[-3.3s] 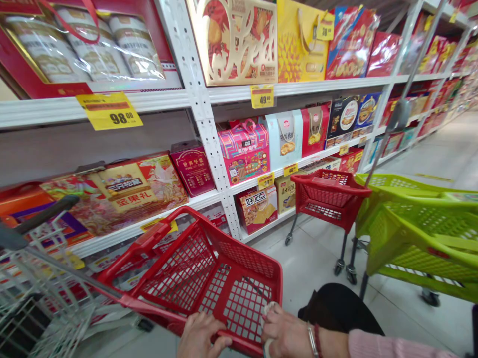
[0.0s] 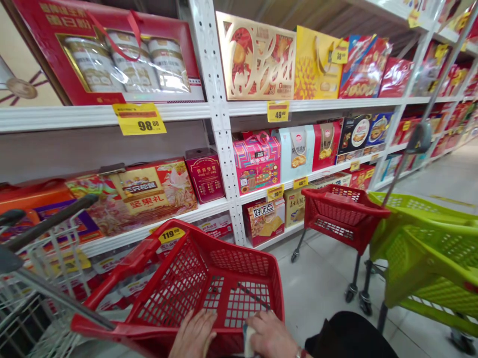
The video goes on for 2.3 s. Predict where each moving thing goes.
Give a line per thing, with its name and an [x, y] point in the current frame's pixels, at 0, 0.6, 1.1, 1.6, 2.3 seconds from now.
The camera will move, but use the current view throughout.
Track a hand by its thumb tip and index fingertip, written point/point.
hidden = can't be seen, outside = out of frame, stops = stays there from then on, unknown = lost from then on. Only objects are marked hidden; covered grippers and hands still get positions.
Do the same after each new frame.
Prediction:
white cleaning cloth: [249, 339] [227, 333] [232, 329] [265, 333] [245, 325]
right hand: [246, 346]/[255, 342] [227, 340]/[234, 337] [231, 344]/[227, 316] [279, 343]/[258, 326] [253, 336]/[242, 311]

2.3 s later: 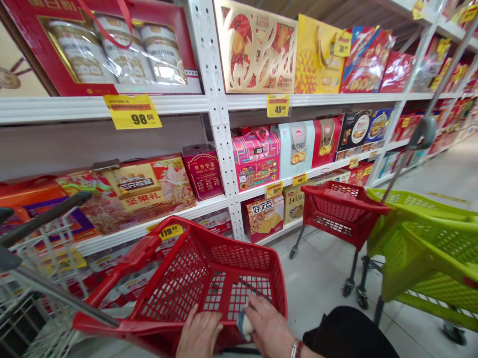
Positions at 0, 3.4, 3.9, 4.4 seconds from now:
white cleaning cloth: [245, 322] [281, 277] [283, 323] [226, 332]
right hand: [254, 332]/[243, 309] [288, 290]/[278, 291] [286, 341]/[273, 333] [233, 331]/[229, 321]

